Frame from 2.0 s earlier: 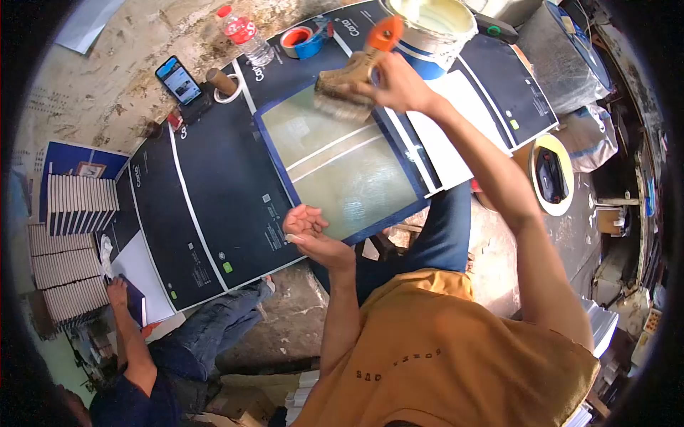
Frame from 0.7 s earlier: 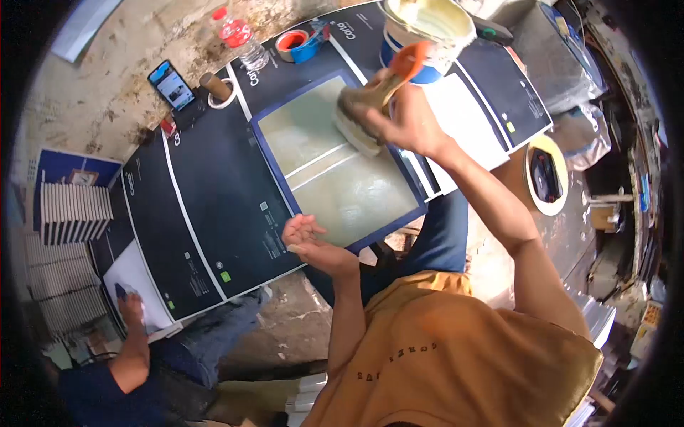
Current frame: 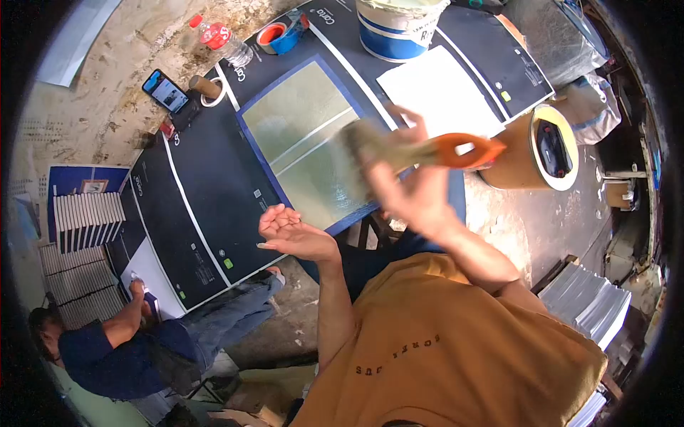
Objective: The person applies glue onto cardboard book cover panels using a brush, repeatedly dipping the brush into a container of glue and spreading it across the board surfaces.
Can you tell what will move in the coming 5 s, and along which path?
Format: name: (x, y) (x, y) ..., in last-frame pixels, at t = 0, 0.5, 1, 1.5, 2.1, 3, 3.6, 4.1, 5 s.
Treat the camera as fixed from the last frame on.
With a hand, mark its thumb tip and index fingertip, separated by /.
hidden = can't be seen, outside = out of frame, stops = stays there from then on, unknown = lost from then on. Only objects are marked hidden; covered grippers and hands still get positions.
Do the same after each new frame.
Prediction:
wide brush with orange-tipped handle: (411, 155) (334, 69) (224, 98) (204, 73) (285, 116) (524, 151) (278, 220) (272, 176) (296, 251)
left hand: (259, 249)/(277, 211) (266, 243)/(303, 217) (265, 239)/(305, 218) (263, 243)/(303, 220) (270, 229)/(285, 203) (195, 177)/(225, 144) (251, 74)/(259, 84) (254, 72)/(260, 82) (256, 79)/(252, 94)
right hand: (374, 162)/(386, 117) (327, 88)/(323, 67) (230, 100)/(221, 97) (209, 84)/(205, 76) (269, 136)/(280, 120) (509, 148)/(514, 140) (285, 224)/(263, 216) (271, 184)/(264, 174) (309, 255)/(281, 250)

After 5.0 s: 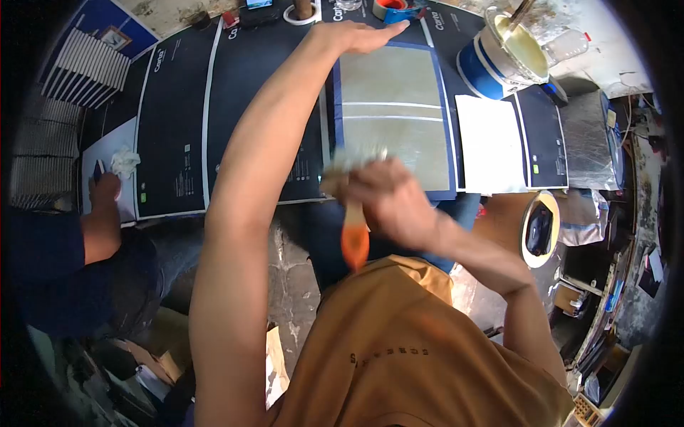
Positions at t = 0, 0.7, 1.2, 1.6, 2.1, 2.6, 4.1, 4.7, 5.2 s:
wide brush with orange-tipped handle: (356, 197) (392, 220) (393, 249) (367, 221) (398, 153) (443, 154) (541, 154) (460, 93) (445, 38)
left hand: (399, 28)/(361, 36) (412, 30)/(367, 36) (413, 28)/(366, 46) (414, 27)/(369, 49) (414, 28)/(364, 48) (408, 24)/(376, 19) (367, 99)/(355, 88) (368, 177)/(357, 148) (369, 180)/(354, 148)
right hand: (366, 208)/(342, 188) (401, 230)/(385, 208) (405, 243)/(389, 226) (374, 211)/(355, 188) (399, 166)/(386, 133) (449, 162)/(430, 145) (528, 151)/(534, 147) (447, 90)/(456, 94) (440, 36)/(444, 29)

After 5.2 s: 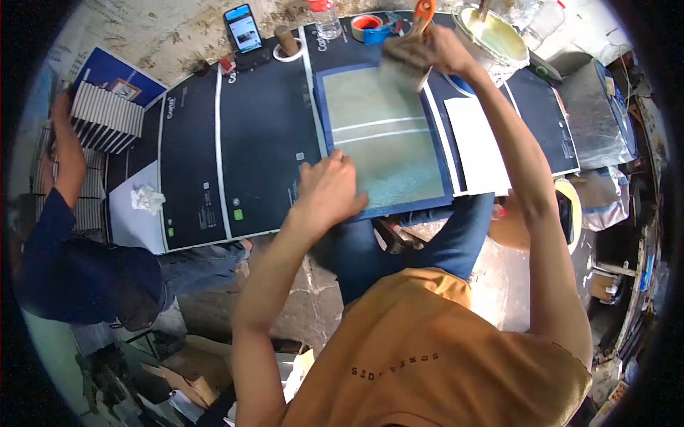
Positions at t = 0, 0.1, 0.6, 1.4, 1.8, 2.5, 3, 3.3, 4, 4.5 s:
wide brush with orange-tipped handle: (411, 48) (412, 24) (353, 76) (534, 117) (551, 121) (414, 42) (555, 159) (612, 168) (592, 27) (502, 32)
blue-edged cardboard book cover: (382, 130) (382, 130) (382, 130) (388, 133) (356, 137) (342, 143) (309, 151) (227, 185) (146, 216) (146, 216)
left hand: (361, 197)/(344, 169) (362, 195)/(344, 169) (365, 194)/(349, 168) (365, 183)/(352, 159) (317, 129)/(294, 112) (299, 144)/(295, 135) (263, 158)/(259, 147) (196, 188)/(193, 181) (155, 207)/(158, 198) (212, 276)/(210, 267)
right hand: (405, 48)/(410, 40) (398, 32)/(402, 23) (359, 77)/(360, 68) (526, 115)/(531, 116) (550, 110)/(562, 105) (402, 40)/(412, 25) (555, 153)/(567, 140) (612, 169)/(614, 168) (586, 22)/(583, 24) (499, 23)/(510, 26)

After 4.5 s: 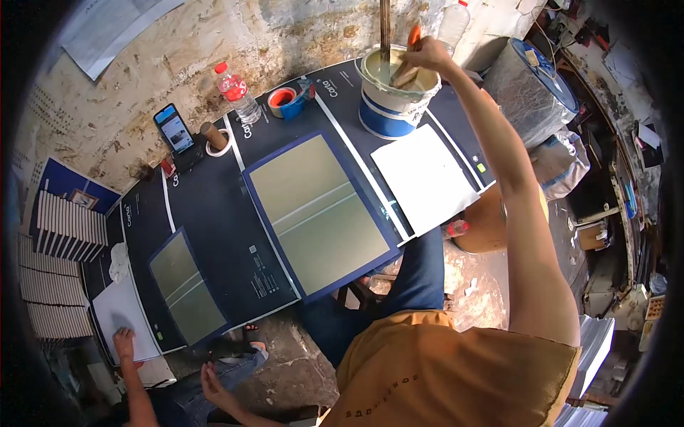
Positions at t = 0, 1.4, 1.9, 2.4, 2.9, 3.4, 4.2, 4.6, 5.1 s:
wide brush with orange-tipped handle: (407, 64) (272, 142) (333, 176) (351, 234) (361, 181) (309, 168) (412, 193) (432, 226) (438, 205)
left hand: (208, 371)/(204, 364) (283, 260)/(293, 247) (267, 277)/(291, 252) (269, 277)/(297, 259) (265, 272)/(290, 254) (271, 265)/(296, 253) (253, 300)/(280, 267) (255, 290)/(284, 262) (263, 280)/(293, 259)
right hand: (402, 57)/(414, 54) (259, 144)/(263, 122) (319, 169)/(328, 156) (338, 231)/(344, 227) (351, 180)/(359, 174) (293, 170)/(303, 165) (397, 188)/(403, 184) (415, 222)/(419, 224) (420, 200)/(426, 201)

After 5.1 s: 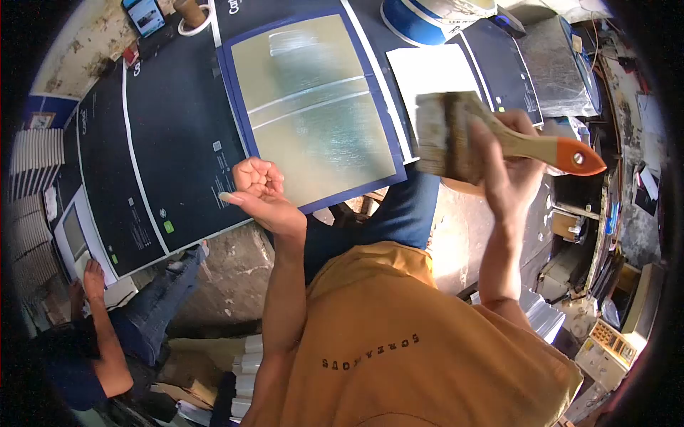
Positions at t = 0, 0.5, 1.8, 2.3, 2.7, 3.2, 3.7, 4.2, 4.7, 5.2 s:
wide brush with orange-tipped handle: (497, 141) (357, 59) (367, 13) (463, 68) (455, 96) (436, 160) (484, 170) (428, 147) (462, 108) outside
left hand: (221, 197)/(267, 165) (236, 176)/(279, 158) (244, 169)/(284, 160) (244, 170)/(285, 158) (239, 179)/(281, 160) (236, 180)/(279, 162) (224, 197)/(269, 167) (212, 218)/(245, 171) (220, 206)/(262, 165) (233, 190)/(272, 160)
right hand: (477, 125)/(478, 128) (342, 68)/(349, 52) (361, 6)/(373, 7) (449, 55)/(448, 62) (441, 85)/(438, 88) (416, 159)/(426, 158) (465, 157)/(470, 164) (407, 144)/(413, 139) (438, 100)/(441, 106) outside

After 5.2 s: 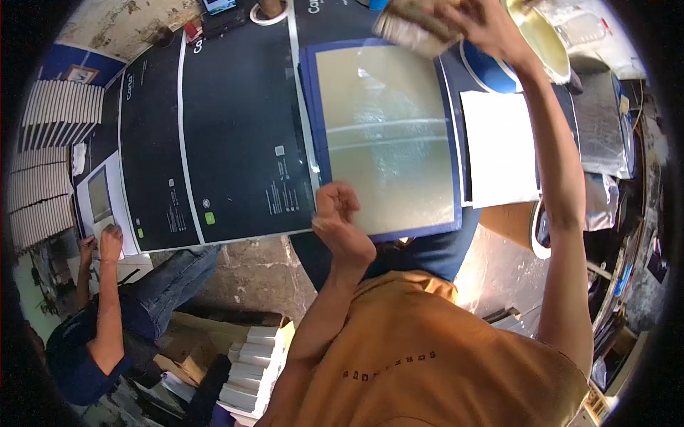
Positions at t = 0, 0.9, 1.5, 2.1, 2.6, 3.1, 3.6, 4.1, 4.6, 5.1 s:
wide brush with orange-tipped handle: (422, 19) (318, 5) (380, 98) (412, 50) outside (325, 93) (339, 204) (376, 156) (386, 126) (353, 151)
left hand: (320, 223)/(350, 190) (312, 225)/(350, 193) (323, 217)/(356, 194) (328, 215)/(359, 196) (277, 205)/(339, 193) outside/(357, 39) (389, 11)/(368, 22) (390, 19)/(362, 26) (388, 25)/(381, 10) (410, 29)/(380, 13)
right hand: (436, 10)/(420, 4) outside (360, 99)/(373, 92) (413, 55)/(413, 41) outside (332, 109)/(318, 95) (326, 196)/(306, 184) (368, 163)/(355, 141) (380, 144)/(373, 128) (360, 161)/(341, 142)

